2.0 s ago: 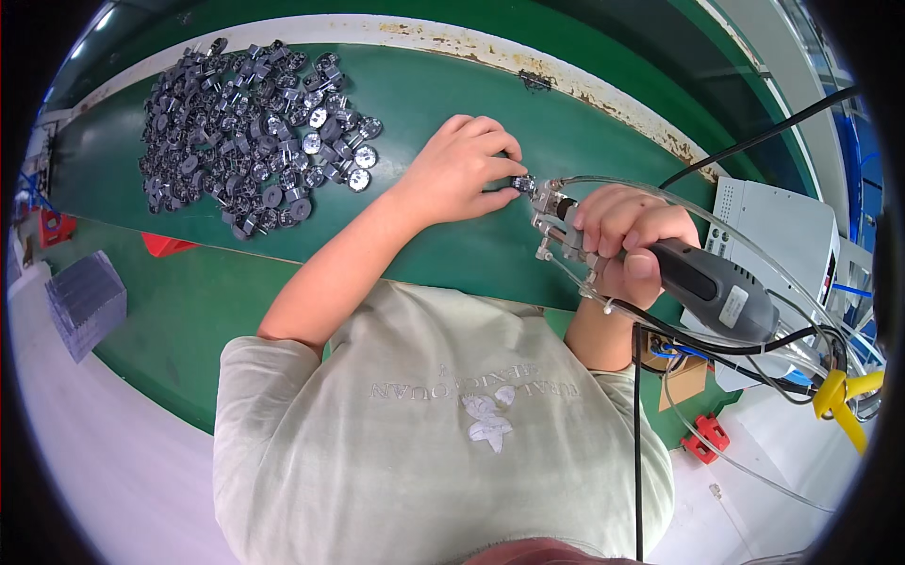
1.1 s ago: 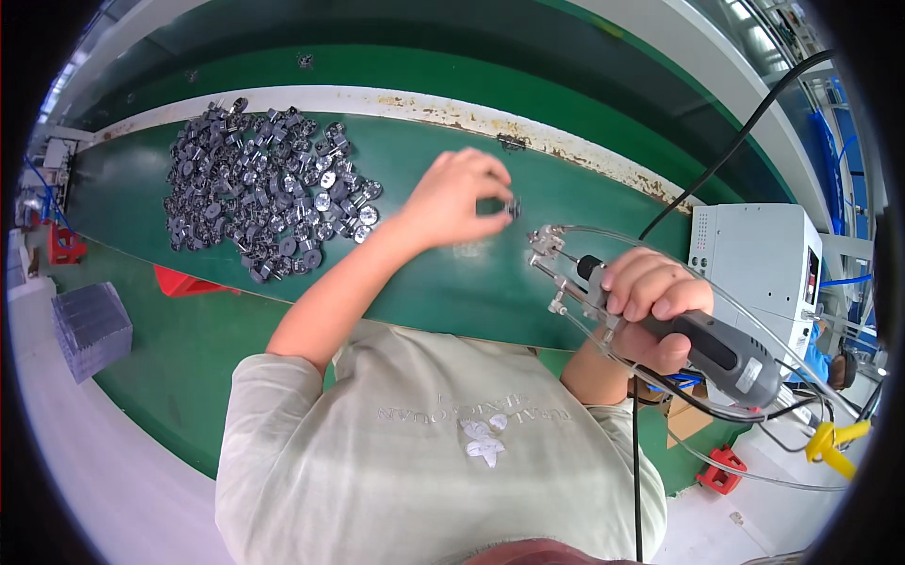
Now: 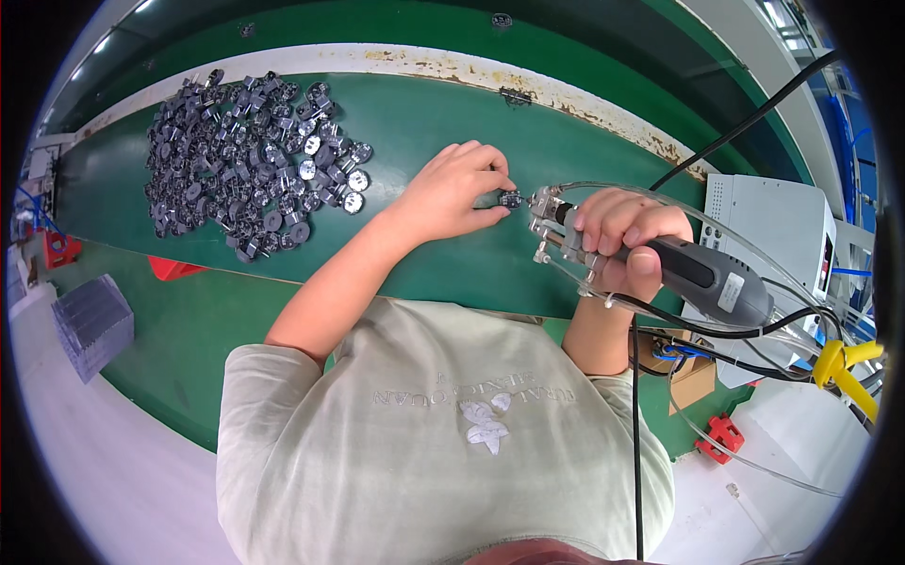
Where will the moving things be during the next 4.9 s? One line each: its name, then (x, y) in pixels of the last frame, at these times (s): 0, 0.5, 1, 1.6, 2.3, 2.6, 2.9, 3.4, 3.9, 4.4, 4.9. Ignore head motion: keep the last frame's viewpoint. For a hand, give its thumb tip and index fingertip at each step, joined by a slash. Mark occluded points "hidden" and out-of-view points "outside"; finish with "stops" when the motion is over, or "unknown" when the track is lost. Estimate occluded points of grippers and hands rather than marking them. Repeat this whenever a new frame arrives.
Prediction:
grey electric screwdriver: (700, 275) (689, 269) (654, 262) (689, 285) (674, 272) (649, 259) (719, 314) (697, 277) (695, 229) (709, 276) (714, 297)
small black round plug part: (509, 198) (505, 196) (496, 207) (494, 205) (486, 199) (488, 206) (487, 188) outside stops
small black round plug part: hidden hidden hidden hidden hidden hidden hidden hidden hidden (493, 180) (509, 215)
small black round plug part: hidden hidden hidden hidden hidden hidden hidden hidden (403, 162) (382, 151) (382, 151)
left hand: (499, 213)/(506, 191) (500, 213)/(506, 193) (500, 213)/(508, 192) (495, 209)/(508, 188) (498, 209)/(509, 190) (497, 209)/(509, 193) (497, 192)/(502, 175) (372, 114)/(346, 75) (491, 212)/(512, 169) (470, 182)/(497, 143) (509, 224)/(508, 194)
right hand: (634, 269)/(634, 236) (621, 259)/(623, 231) (565, 238)/(584, 225) (620, 273)/(616, 244) (599, 262)/(600, 238) (534, 234)/(563, 229) (655, 331)/(660, 260) (632, 275)/(650, 231) (611, 217)/(632, 191) (616, 236)/(649, 238) (627, 260)/(650, 254)

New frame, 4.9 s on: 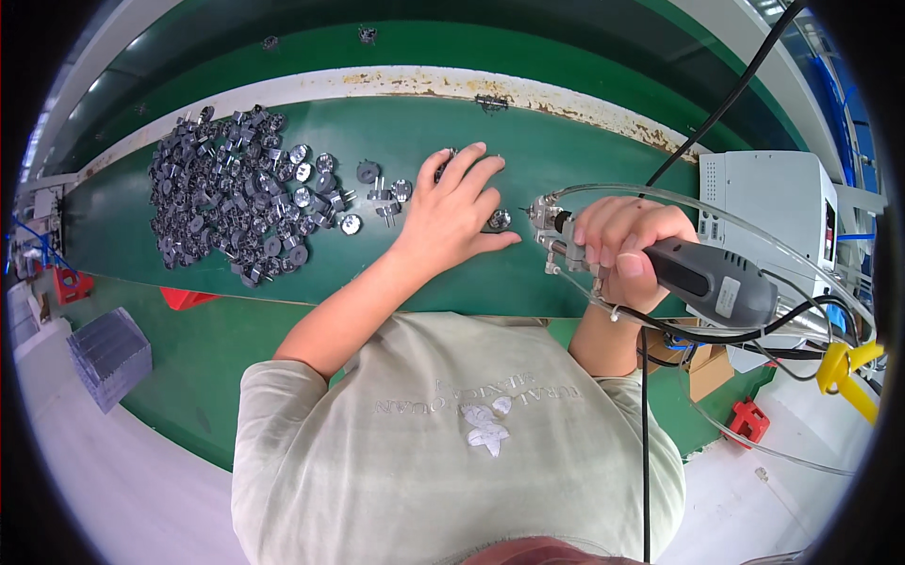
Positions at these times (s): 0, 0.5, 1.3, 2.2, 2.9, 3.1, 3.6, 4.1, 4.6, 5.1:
grey electric screwdriver: (703, 280) (687, 276) (656, 275) (672, 286) (633, 289) (640, 278) (708, 276) (705, 294) (688, 279) (677, 269)
small black round plug part: (498, 220) (503, 214) (501, 213) (494, 217) (490, 217) (493, 222) (457, 27) stops
small black round plug part: (486, 166) (486, 166) (486, 166) (486, 166) (486, 166) (486, 166) (486, 166) (501, 218) stops
left hand: (500, 229)/(495, 199) (496, 232)/(501, 205) (494, 230)/(498, 209) (489, 227)/(496, 206) (489, 227)/(496, 206) (490, 230)/(493, 213) (479, 105)/(483, 62) (498, 231)/(503, 205) (494, 229)/(507, 198) (493, 229)/(497, 208)
right hand: (606, 252)/(631, 243) (596, 259)/(613, 245) (543, 241)/(575, 239) (572, 273)/(594, 255) (522, 260)/(547, 255) (540, 284)/(572, 263) (642, 274)/(644, 236) (627, 291)/(632, 253) (611, 274)/(612, 243) (580, 253)/(604, 235)

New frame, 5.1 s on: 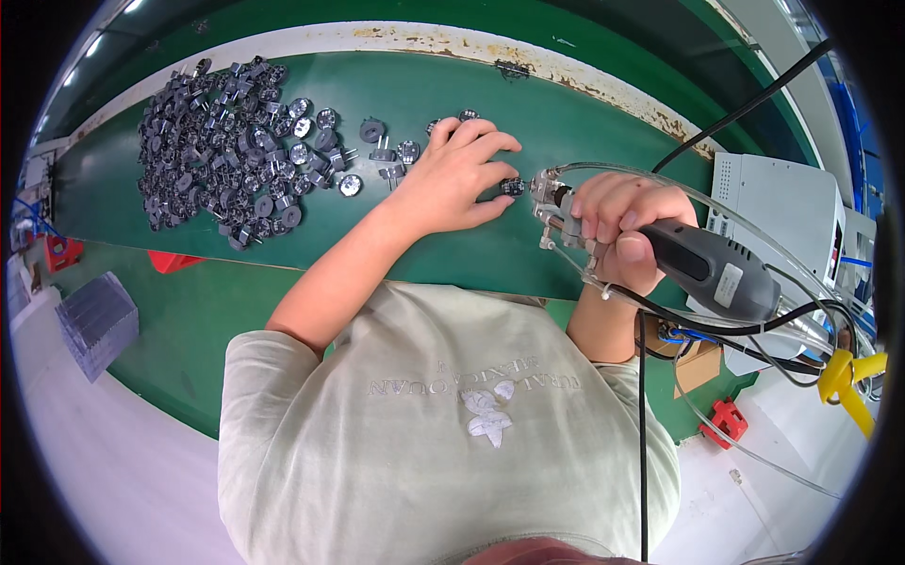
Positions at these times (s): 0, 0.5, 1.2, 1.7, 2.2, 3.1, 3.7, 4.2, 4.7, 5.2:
grey electric screwdriver: (703, 266) (717, 284) (704, 284) (696, 280) (650, 268) (709, 281) (712, 281) (707, 271) (690, 272) (734, 317)
small black round plug part: (512, 185) (512, 189) (507, 189) (505, 188) (503, 191) (219, 20) stops
small black round plug part: (468, 116) (468, 116) (468, 116) (468, 116) hidden hidden (509, 181) (509, 179) (507, 182) (502, 185)
left hand: (501, 201)/(507, 179) (504, 197)/(510, 178) (499, 200)/(508, 180) (500, 200)/(508, 180) (498, 198)/(503, 182) (465, 139)/(487, 109) (500, 202)/(503, 169) (496, 193)/(501, 171) stops
right hand: (605, 236)/(629, 220) (613, 249)/(639, 228) (625, 269)/(627, 237) (612, 264)/(618, 236) (526, 235)/(559, 228) (632, 265)/(652, 229) (639, 267)/(643, 231) (633, 255)/(636, 221) (587, 224)/(607, 214) (647, 290)/(657, 253)

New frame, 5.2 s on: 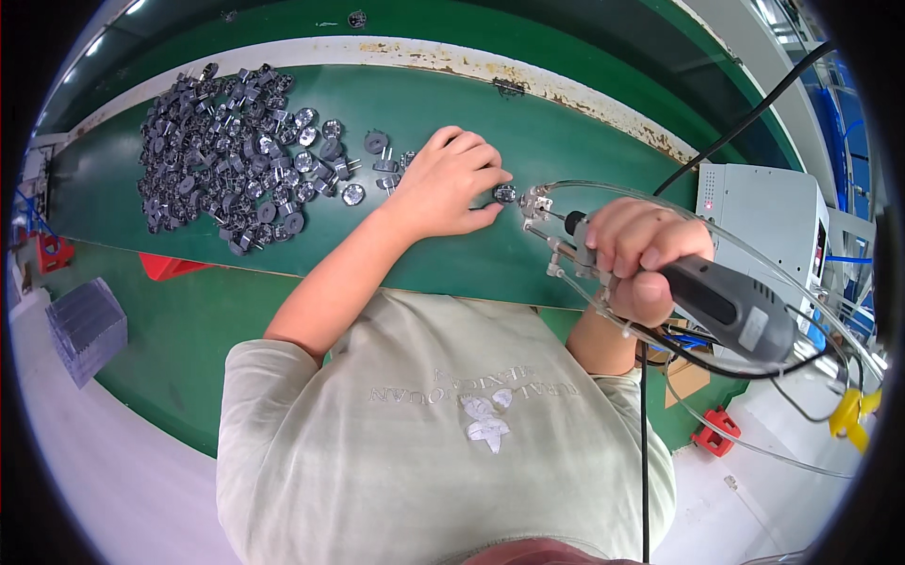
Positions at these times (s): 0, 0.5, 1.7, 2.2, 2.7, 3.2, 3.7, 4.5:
grey electric screwdriver: (721, 304) (685, 270) (682, 268) (660, 257) (749, 314) (708, 278) (698, 267) (686, 257)
small black round plug part: (503, 194) (501, 192) (497, 187) (495, 193) (506, 112) outside stops
small black round plug part: (432, 140) (432, 140) (432, 140) (432, 140) (432, 140) (452, 169) (503, 187) (503, 187)
left hand: (493, 205)/(501, 184) (491, 205)/(501, 188) (492, 207)/(500, 188) (491, 207)/(500, 188) (485, 123)/(484, 108) (445, 176)/(467, 152) (498, 206)/(506, 176) (494, 206)/(504, 182)
right hand: (640, 283)/(648, 251) (597, 251)/(613, 234) (597, 253)/(606, 234) (542, 232)/(575, 225) (697, 320)/(692, 265) (651, 273)/(644, 235) (635, 257)/(630, 226) (621, 248)/(617, 219)

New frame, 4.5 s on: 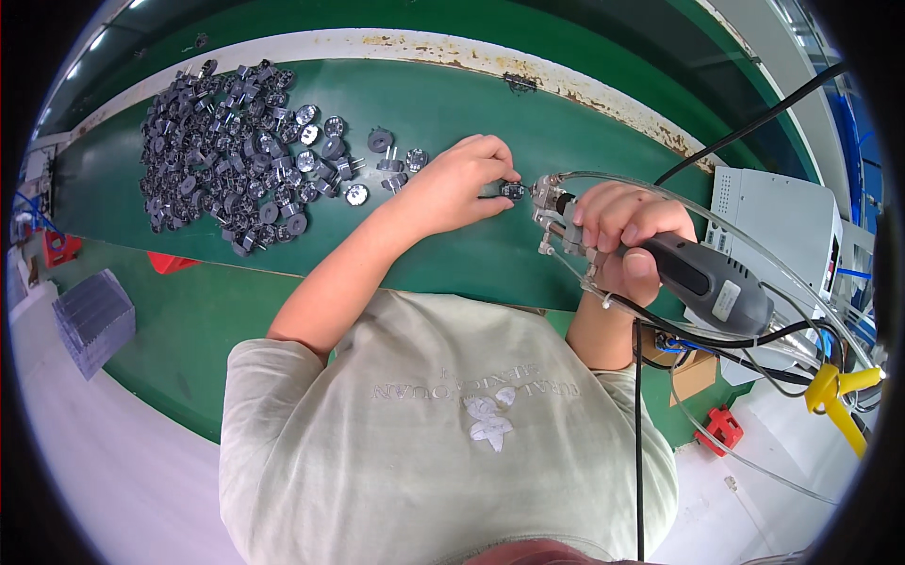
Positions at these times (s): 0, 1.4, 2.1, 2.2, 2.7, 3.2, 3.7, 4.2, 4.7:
grey electric screwdriver: (700, 280) (701, 281) (650, 272) (646, 264) (720, 289) (724, 295) (704, 285) (700, 275) (681, 265)
small black round plug part: (512, 189) (509, 193) (509, 201) (511, 202) (484, 2) outside stops
small black round plug part: (416, 160) (416, 160) (416, 160) (416, 160) (416, 160) (460, 173) (507, 190) stops
left hand: (503, 206)/(513, 180) (500, 203)/(513, 180) (501, 202)/(511, 184) (501, 204)/(509, 185) (479, 34)/(477, 11) (459, 179)/(486, 162) (498, 206)/(509, 180) stops
right hand: (633, 267)/(630, 234) (607, 259)/(621, 240) (531, 247)/(564, 236) (538, 255)/(574, 236) (645, 285)/(654, 237) (663, 293)/(657, 246) (629, 277)/(631, 241) (601, 246)/(622, 231) (563, 224)/(590, 223)

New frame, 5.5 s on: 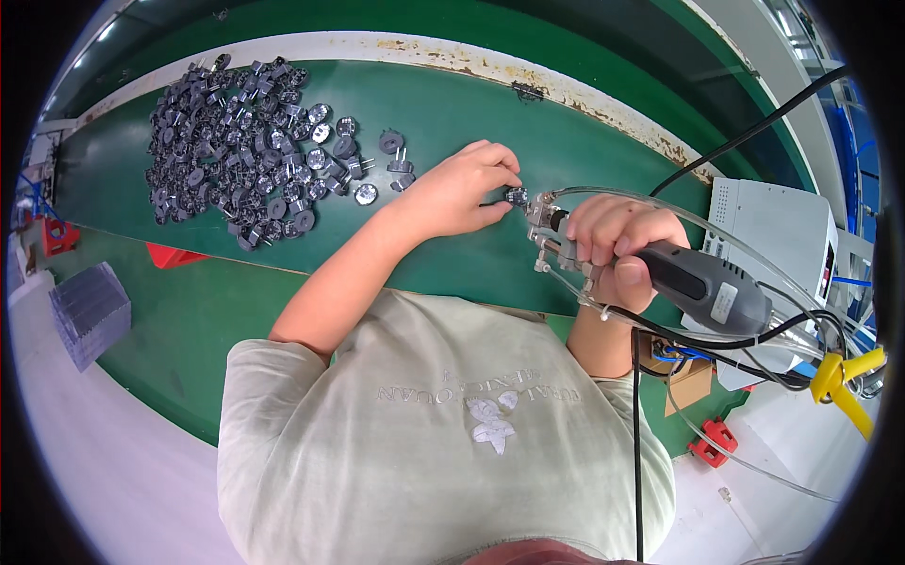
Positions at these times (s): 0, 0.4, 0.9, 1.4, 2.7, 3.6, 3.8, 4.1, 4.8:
grey electric screwdriver: (699, 285) (692, 281) (663, 266) (699, 271) (709, 289) (700, 270) (701, 272) (701, 275) (714, 296)
small black round plug part: (516, 196) (514, 195) (520, 202) (500, 4) outside hidden hidden hidden hidden
small black round plug part: (390, 141) (390, 141) (390, 141) (390, 141) (390, 141) (515, 190) stops
left hand: (501, 208)/(516, 187) (503, 207)/(518, 187) (502, 210)/(514, 190) (470, 60)/(470, 32) (493, 234)/(510, 207) (503, 204)/(510, 183) stops
right hand: (625, 276)/(622, 245) (613, 266)/(614, 244) (574, 256)/(596, 241) (631, 275)/(638, 233) (635, 286)/(647, 240) (634, 256)/(632, 225) (631, 256)/(631, 226) (633, 260)/(631, 228) (626, 275)/(630, 238)

